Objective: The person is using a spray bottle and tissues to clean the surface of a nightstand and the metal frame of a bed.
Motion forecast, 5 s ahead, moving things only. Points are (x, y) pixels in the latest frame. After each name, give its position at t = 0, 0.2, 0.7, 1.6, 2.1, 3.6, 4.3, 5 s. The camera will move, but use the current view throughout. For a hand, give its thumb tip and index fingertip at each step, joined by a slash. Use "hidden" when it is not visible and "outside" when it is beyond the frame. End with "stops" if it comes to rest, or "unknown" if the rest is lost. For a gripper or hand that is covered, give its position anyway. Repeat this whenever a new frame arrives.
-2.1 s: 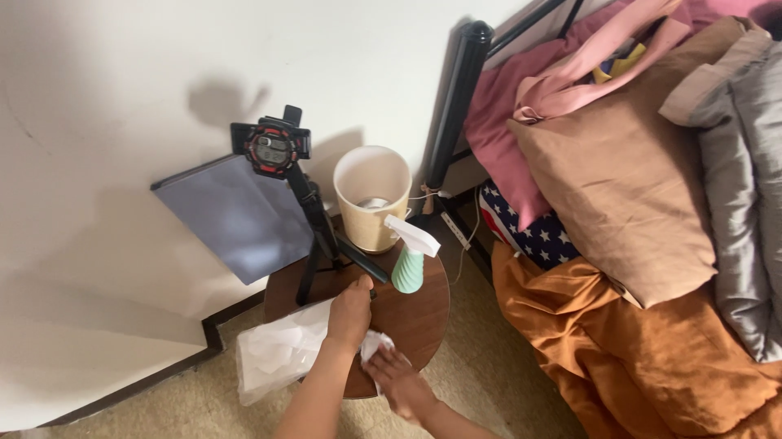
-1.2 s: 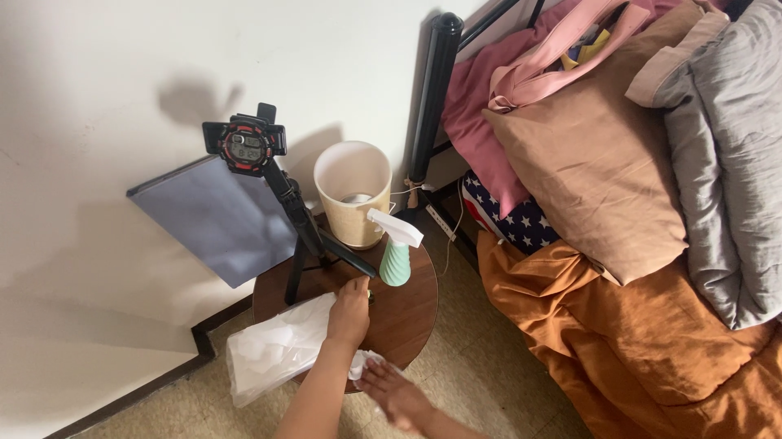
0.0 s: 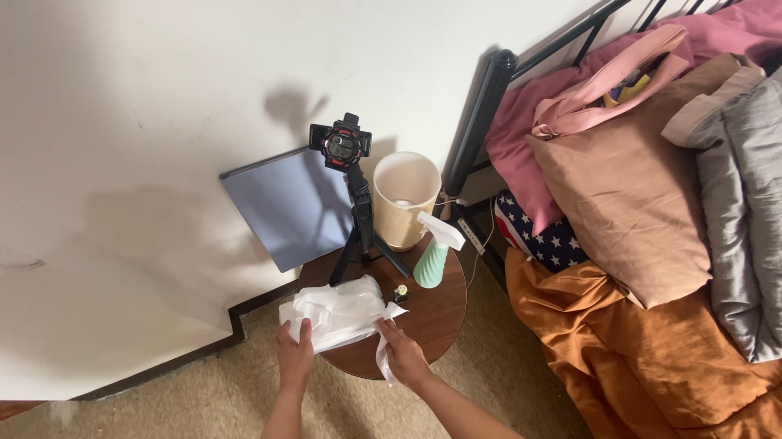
crumpled white tissue: (387, 335) (392, 336) (374, 385) outside outside (561, 205) (506, 150) (496, 121)
plastic pack of white tissues: (334, 315) (334, 309) (318, 326) (302, 317) stops
pink zippered pouch: (613, 85) (613, 85) (613, 85) (613, 85) (613, 85) (613, 85) (573, 115) (565, 111)
left hand: (305, 321)/(286, 321) (310, 322)/(280, 317) (302, 359)/(272, 341) (352, 424)/(360, 394) outside/(487, 405) (550, 179)/(535, 165) (495, 127)/(479, 122) (487, 104)/(471, 104)
right hand: (390, 343)/(379, 317) (395, 344)/(383, 320) (379, 390)/(366, 359) outside outside (608, 188)/(597, 180) (567, 138)/(572, 138) (554, 99)/(553, 134)

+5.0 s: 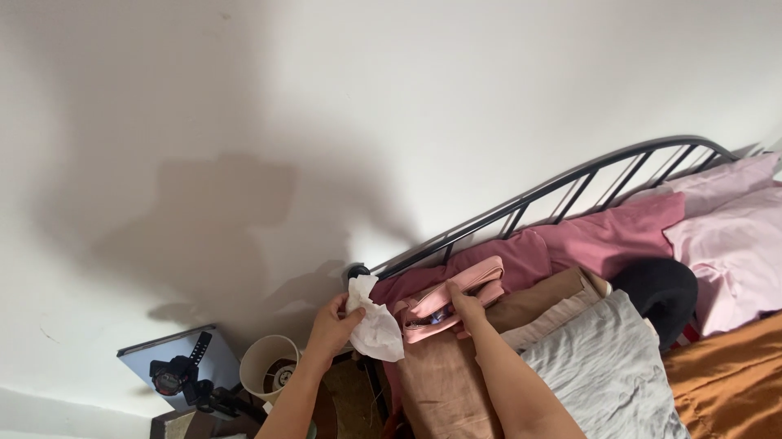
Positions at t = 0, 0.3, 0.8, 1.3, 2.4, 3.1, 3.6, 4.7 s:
crumpled white tissue: (373, 322) (361, 310) (343, 312) (307, 350) outside outside outside outside
pink zippered pouch: (451, 300) (442, 284) (426, 291) (354, 350) outside outside outside outside
left hand: (363, 310)/(357, 298) (353, 296)/(344, 284) (331, 302)/(323, 290) (287, 344)/(279, 334) outside outside outside outside
right hand: (448, 281)/(454, 303) (440, 268)/(443, 283) (431, 276)/(428, 285) (365, 310)/(369, 326) outside outside outside outside

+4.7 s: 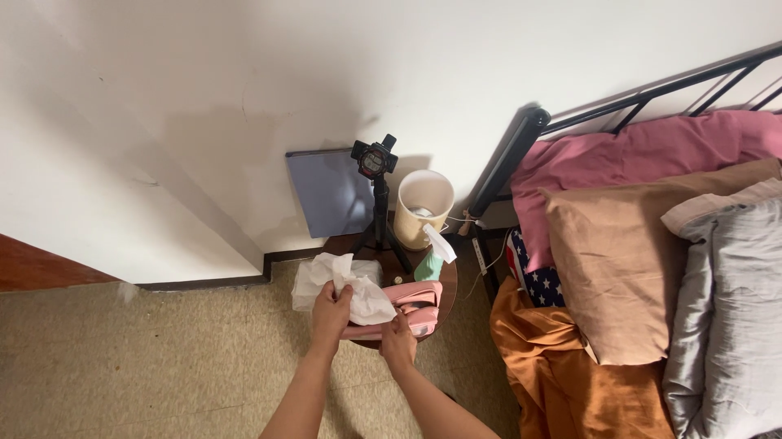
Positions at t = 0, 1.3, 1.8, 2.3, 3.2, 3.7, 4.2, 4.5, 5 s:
crumpled white tissue: (362, 294) (378, 303) (402, 270) (423, 252) (558, 252) (614, 210) (630, 162) (619, 144) (616, 137)
pink zippered pouch: (397, 310) (406, 316) (404, 326) (407, 388) (407, 388) (407, 388) hidden hidden hidden
left hand: (349, 286)/(346, 285) (364, 291)/(361, 290) (393, 258)/(387, 261) (408, 239)/(388, 236) (529, 248)/(511, 232) (601, 208)/(601, 201) (561, 175)/(559, 152) (529, 183)/(526, 153) (513, 177)/(521, 155)
right hand: (385, 320)/(394, 309) (398, 333)/(419, 321) (433, 301)/(446, 284) (454, 286)/(461, 264) (616, 264)/(577, 252) (626, 214)/(616, 200) (636, 170)/(628, 161) (623, 148)/(624, 140) (620, 152)/(617, 139)

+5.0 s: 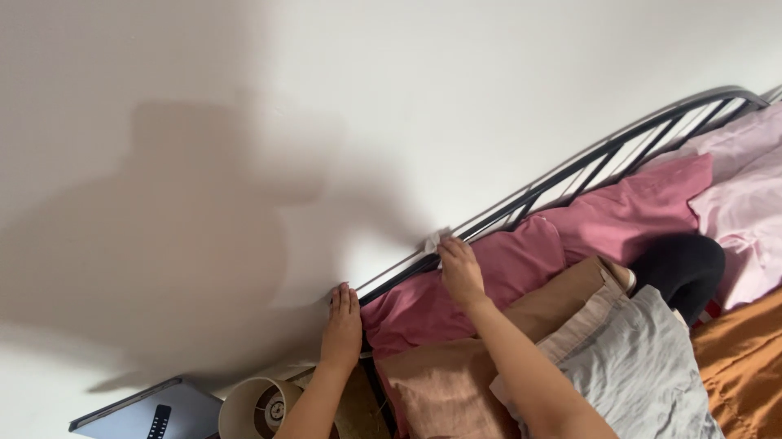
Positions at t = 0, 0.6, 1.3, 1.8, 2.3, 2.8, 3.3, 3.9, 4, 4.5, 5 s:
crumpled white tissue: (436, 241) (387, 278) (400, 287) (515, 240) (602, 221) (578, 193) (656, 145) (647, 151) (644, 155) (724, 126) (677, 146)
left hand: (350, 317)/(350, 288) (344, 324)/(343, 301) (361, 320)/(356, 314) (460, 300)/(468, 271) (526, 287)/(544, 262) (509, 247)/(534, 224) (505, 241)/(527, 215) stops
right hand: (445, 257)/(438, 244) (405, 295)/(393, 284) (413, 314)/(401, 283) (514, 261)/(523, 236) (590, 236)/(606, 217) (568, 210)/(589, 191) (636, 157)/(658, 149) (629, 165)/(623, 177) (623, 166)/(620, 174) (695, 131)/(703, 132) (664, 168)/(663, 159)

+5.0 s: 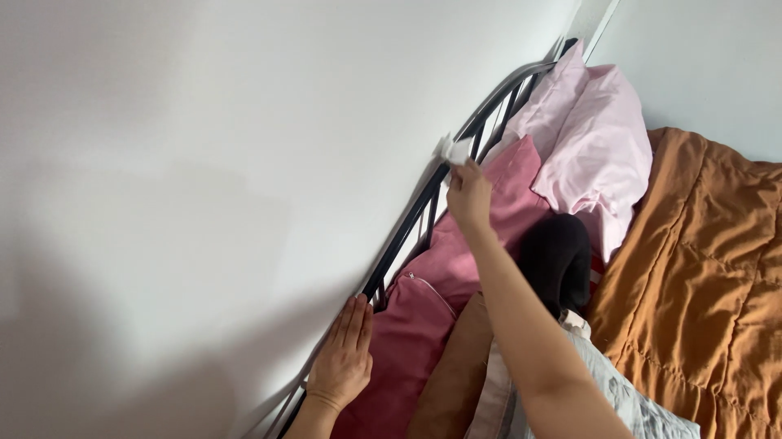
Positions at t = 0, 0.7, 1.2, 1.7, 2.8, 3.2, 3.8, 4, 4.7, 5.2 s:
crumpled white tissue: (456, 150) (447, 231) (456, 174) (400, 273) (405, 330) (352, 438) outside outside outside outside
left hand: (367, 347)/(367, 306) (377, 351)/(374, 307) (376, 354)/(370, 310) (376, 360)/(366, 309) outside outside outside outside outside outside
right hand: (459, 175)/(453, 166) (435, 236)/(440, 233) (445, 196)/(448, 189) (390, 279)/(394, 269) (389, 349)/(390, 333) outside outside outside outside outside

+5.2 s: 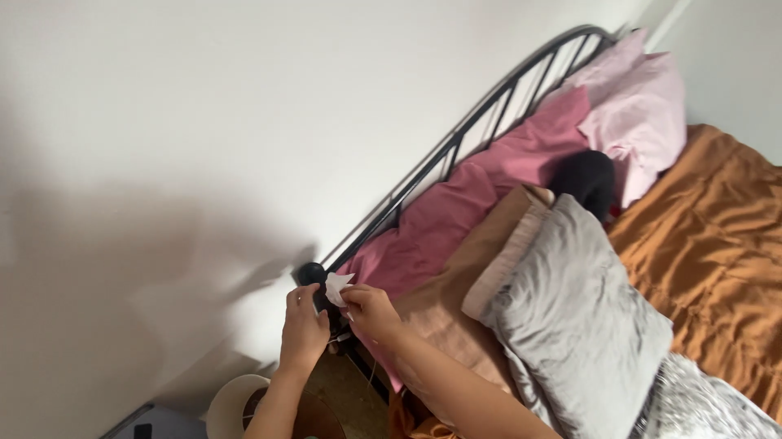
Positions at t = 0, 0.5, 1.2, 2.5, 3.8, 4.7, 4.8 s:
crumpled white tissue: (338, 288) (408, 317) (558, 407) outside outside outside outside
left hand: (325, 312)/(317, 287) (391, 320)/(389, 302) (555, 403)/(543, 385) outside outside outside outside
right hand: (349, 306)/(338, 296) (412, 336)/(408, 327) (562, 423)/(553, 407) outside outside outside outside

